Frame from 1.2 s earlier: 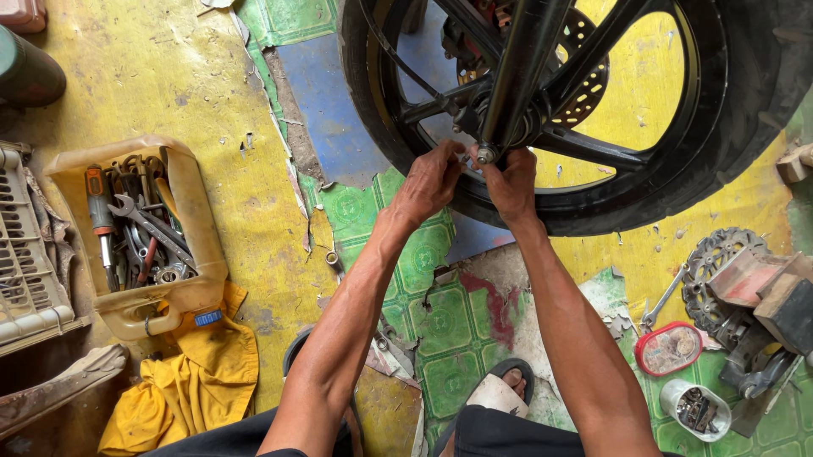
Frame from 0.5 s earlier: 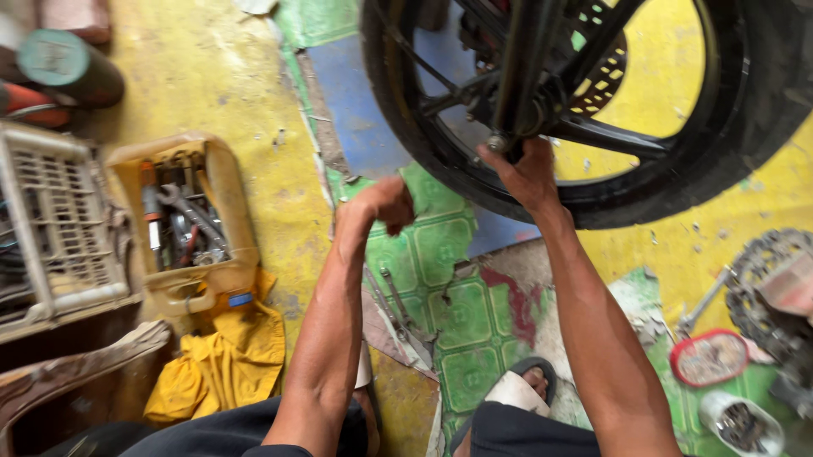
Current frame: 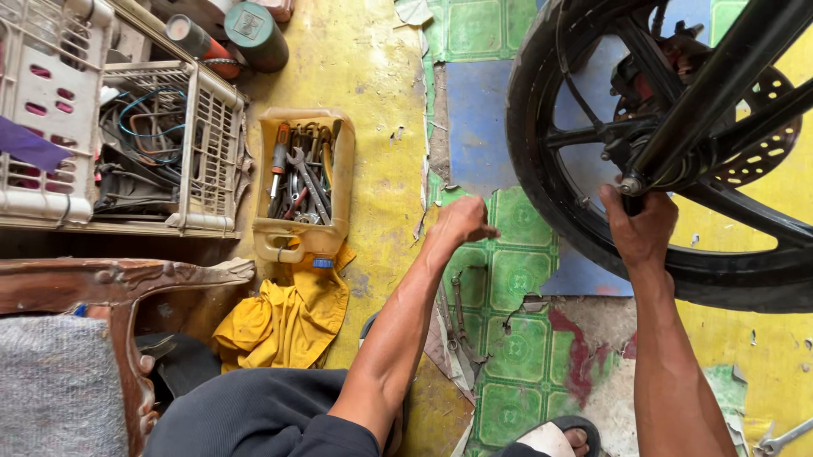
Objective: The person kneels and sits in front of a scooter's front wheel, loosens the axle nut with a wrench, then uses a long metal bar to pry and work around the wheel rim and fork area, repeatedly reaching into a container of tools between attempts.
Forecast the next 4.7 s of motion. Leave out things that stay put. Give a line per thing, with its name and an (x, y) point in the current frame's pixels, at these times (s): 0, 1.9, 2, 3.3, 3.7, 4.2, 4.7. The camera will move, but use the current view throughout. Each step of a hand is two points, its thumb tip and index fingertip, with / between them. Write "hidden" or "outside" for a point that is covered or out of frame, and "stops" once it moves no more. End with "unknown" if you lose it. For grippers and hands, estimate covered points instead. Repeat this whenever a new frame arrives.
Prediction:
right hand: (605, 188)/(616, 184) (645, 240)/(678, 221) (649, 247)/(677, 225) (603, 223)/(620, 213) (580, 208)/(588, 207) (493, 304)/(499, 307) (458, 326)/(463, 317)

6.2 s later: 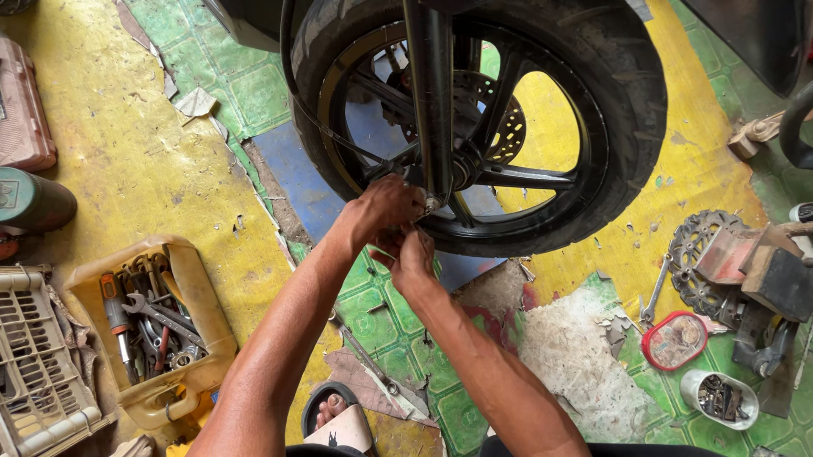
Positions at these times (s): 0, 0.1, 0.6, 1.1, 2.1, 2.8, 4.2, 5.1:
small silver combination wrench: (404, 231) (404, 231) (405, 231) (407, 234) (407, 227) (442, 229) (442, 232) (417, 225)
left hand: (415, 209)/(420, 208) (414, 210)/(421, 207) (414, 211)/(420, 206) (413, 211)/(423, 211) (400, 222)/(428, 206) (390, 208)/(417, 201) (416, 204)/(423, 205) (422, 195)/(425, 200)
right hand: (401, 219)/(388, 223) (402, 221)/(389, 224) (403, 218)/(393, 227) (403, 225)/(390, 232) (404, 221)/(396, 234) (446, 225)/(440, 245) (444, 230)/(440, 245) (417, 220)/(405, 227)

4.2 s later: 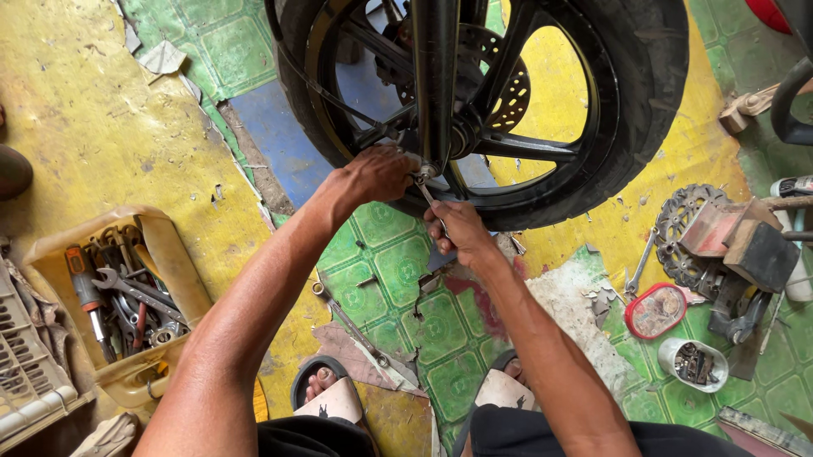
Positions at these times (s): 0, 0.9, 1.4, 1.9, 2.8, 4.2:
small silver combination wrench: (433, 207) (408, 200) (424, 203) (421, 201) (389, 196) (407, 196)
right hand: (434, 205)/(429, 220) (407, 194)/(394, 201) (422, 196)/(415, 206) (420, 194)/(410, 206) (391, 176)/(375, 177) (405, 192)/(393, 198)

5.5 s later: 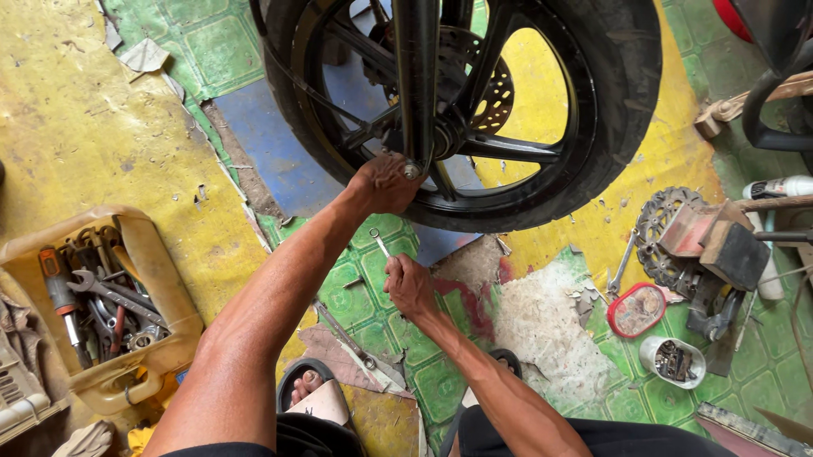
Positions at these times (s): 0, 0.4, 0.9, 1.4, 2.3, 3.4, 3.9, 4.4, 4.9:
left hand: (407, 187)/(419, 170) (405, 185)/(394, 184) (407, 188)/(409, 178) (410, 188)/(421, 167) (396, 176)/(389, 171) (389, 169)/(381, 175) (396, 171)/(394, 168) (405, 170)/(396, 167) (406, 172)/(395, 165)
right hand: (392, 258)/(390, 273) (400, 252)/(393, 269) (391, 260)/(388, 273) (431, 211)/(456, 176) (413, 211)/(446, 178) (406, 207)/(442, 177) stops

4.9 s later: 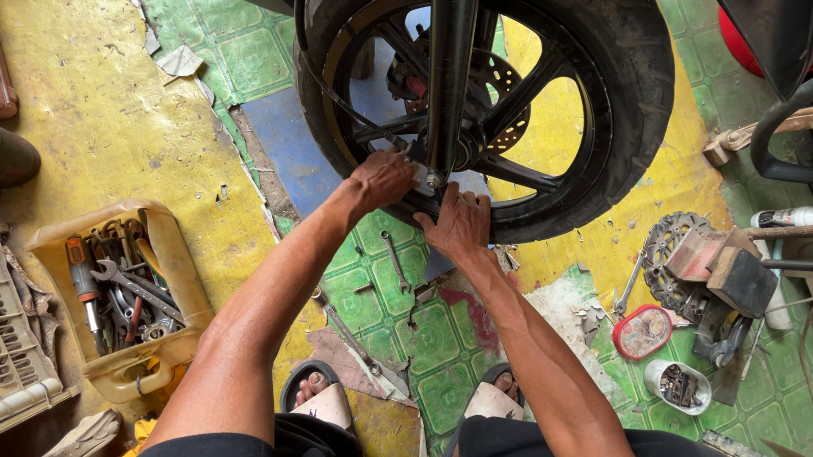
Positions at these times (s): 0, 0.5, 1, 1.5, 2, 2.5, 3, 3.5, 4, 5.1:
left hand: (417, 184)/(407, 177) (411, 168)/(396, 183) (412, 159)/(397, 170) (420, 157)/(409, 168) (417, 160)/(398, 172) (417, 159)/(401, 171) (418, 160)/(405, 170) (407, 171)/(391, 180) (419, 184)/(405, 175) (413, 185)/(403, 182)

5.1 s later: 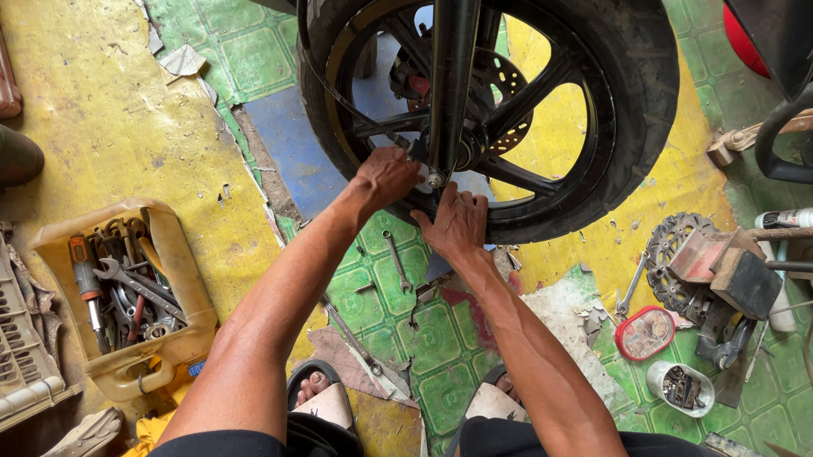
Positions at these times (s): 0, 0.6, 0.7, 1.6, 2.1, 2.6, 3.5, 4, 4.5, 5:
black scooter front wheel: (475, 113) (477, 112) (476, 112) (476, 115) (478, 115) (482, 122) (487, 124) (487, 115) (483, 117) (521, 125)
left hand: (416, 182)/(406, 179) (415, 184)/(403, 171) (417, 184)/(406, 175) (415, 185)/(402, 179) (413, 172)/(393, 177) (370, 256)/(357, 253) (423, 277)/(381, 247) unknown
right hand: (414, 215)/(448, 192) (412, 216)/(447, 194) (412, 216)/(446, 194) (412, 217)/(445, 194) (412, 216)/(446, 195) (411, 217)/(445, 191) (419, 211)/(451, 171) (417, 208)/(450, 172) (423, 208)/(451, 171) (397, 246)/(410, 222)

